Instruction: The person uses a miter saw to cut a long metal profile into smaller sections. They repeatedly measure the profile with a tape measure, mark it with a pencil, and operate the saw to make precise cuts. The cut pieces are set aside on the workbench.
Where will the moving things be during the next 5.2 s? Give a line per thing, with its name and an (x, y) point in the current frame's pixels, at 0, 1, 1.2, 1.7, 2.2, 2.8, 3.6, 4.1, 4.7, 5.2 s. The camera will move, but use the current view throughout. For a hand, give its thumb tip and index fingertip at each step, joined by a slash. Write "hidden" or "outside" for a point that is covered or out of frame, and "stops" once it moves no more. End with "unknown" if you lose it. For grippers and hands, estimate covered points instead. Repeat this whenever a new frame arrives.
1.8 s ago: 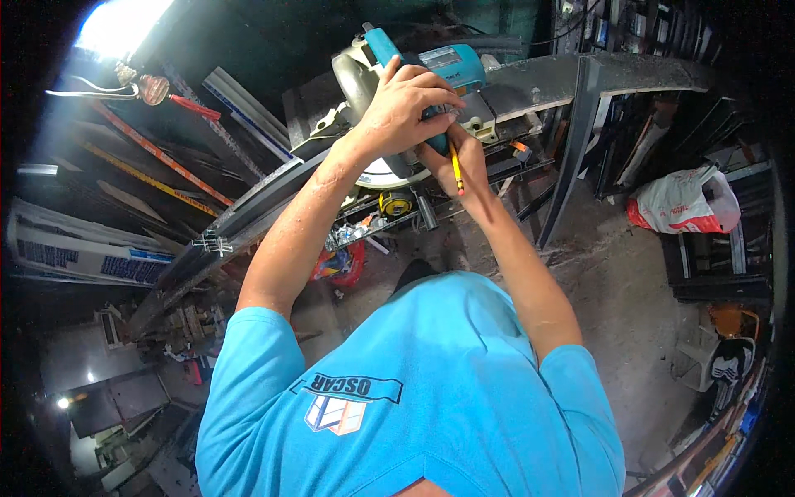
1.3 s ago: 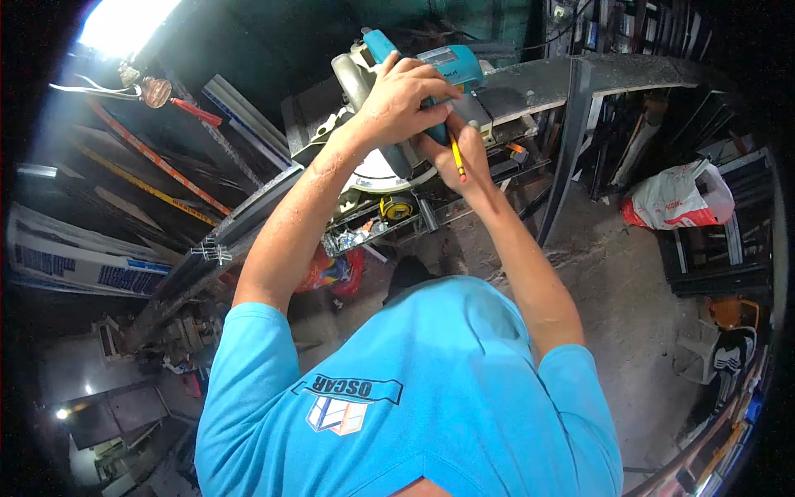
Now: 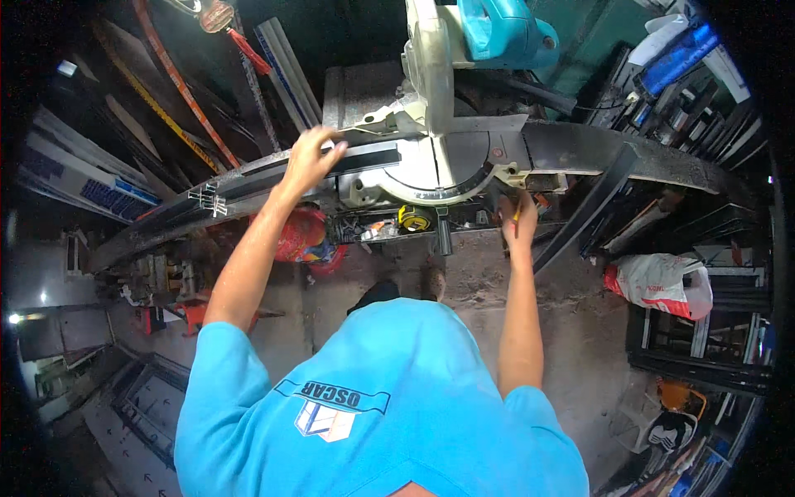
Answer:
yellow pencil: (517, 215) (421, 194) (422, 198) (432, 185) (435, 210) (472, 252) (523, 219) (525, 210) (481, 172) (469, 168)
metal profile with orange film: (304, 169) (349, 177) (346, 180) (348, 166) (355, 147) (361, 144) (356, 145) (358, 145) (360, 142) (357, 148)
left hand: (346, 144)/(343, 129) (355, 171)/(360, 179) (352, 170)/(353, 181) (353, 186)/(375, 143) (361, 153)/(379, 134) (367, 155)/(378, 130) (368, 156)/(380, 132) stops
right hand: (507, 195)/(511, 189) (404, 169)/(403, 180) (404, 169)/(403, 173) (412, 160)/(409, 164) (421, 198)/(414, 198) (457, 232)/(443, 231) (506, 184)/(488, 182) (506, 173)/(487, 171) (465, 155)/(463, 151) (456, 157)/(457, 153)

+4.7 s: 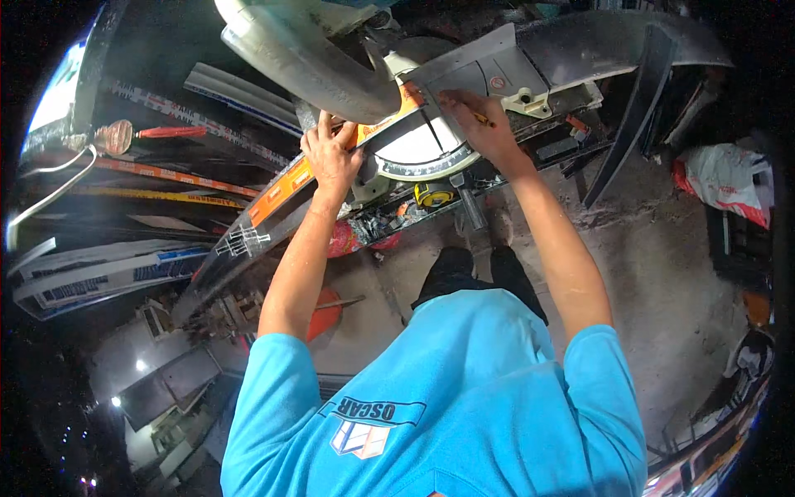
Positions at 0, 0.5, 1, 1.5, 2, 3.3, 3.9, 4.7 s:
yellow pencil: (478, 117) (463, 117) (462, 118) (457, 120) (454, 120) hidden outside outside
teal and grey miter saw head: (313, 43) (313, 43) (313, 43) (313, 43) (313, 43) (313, 43) (312, 51) (393, 61)
left hand: (357, 149)/(357, 118) (358, 151)/(359, 118) (358, 151)/(358, 118) (357, 152)/(356, 120) (356, 151)/(356, 120) (366, 138)/(366, 104) (370, 133)/(369, 105) (373, 131)/(370, 104)
right hand: (449, 106)/(446, 101) (441, 112)/(442, 106) (445, 111)/(443, 104) (438, 114)/(440, 108) (437, 117)/(442, 112) unknown

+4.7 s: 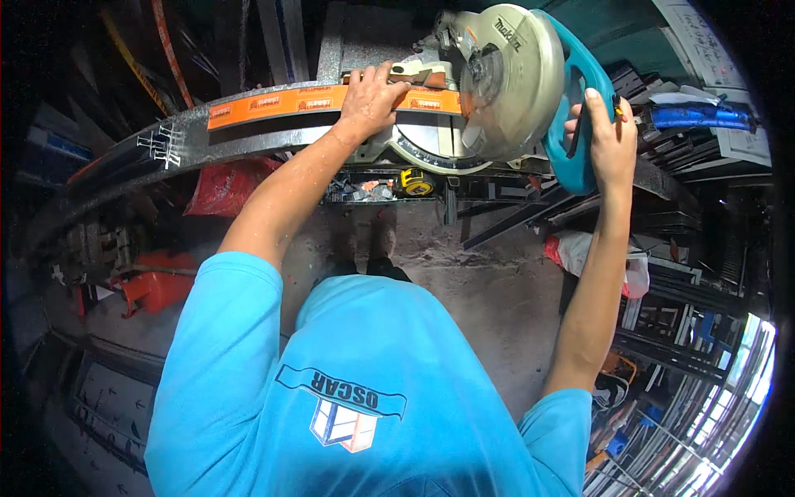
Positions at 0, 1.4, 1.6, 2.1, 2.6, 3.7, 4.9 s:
yellow pencil: (619, 112) (650, 71) hidden hidden hidden (633, 125) (624, 129)
teal and grey miter saw head: (522, 89) (537, 78) (549, 81) (528, 71) (525, 75) (525, 89) (522, 90)
left hand: (389, 105)/(408, 84) (387, 105)/(407, 84) (381, 105)/(402, 81) (364, 101)/(380, 76) (367, 104)/(385, 78) (389, 104)/(409, 85) (390, 108)/(408, 86)
right hand: (588, 89)/(587, 99) (622, 49)/(593, 74) (613, 21)/(591, 45) (587, 11)/(565, 30) (583, 9)/(562, 25) (618, 100)/(579, 116) (612, 103)/(574, 118)

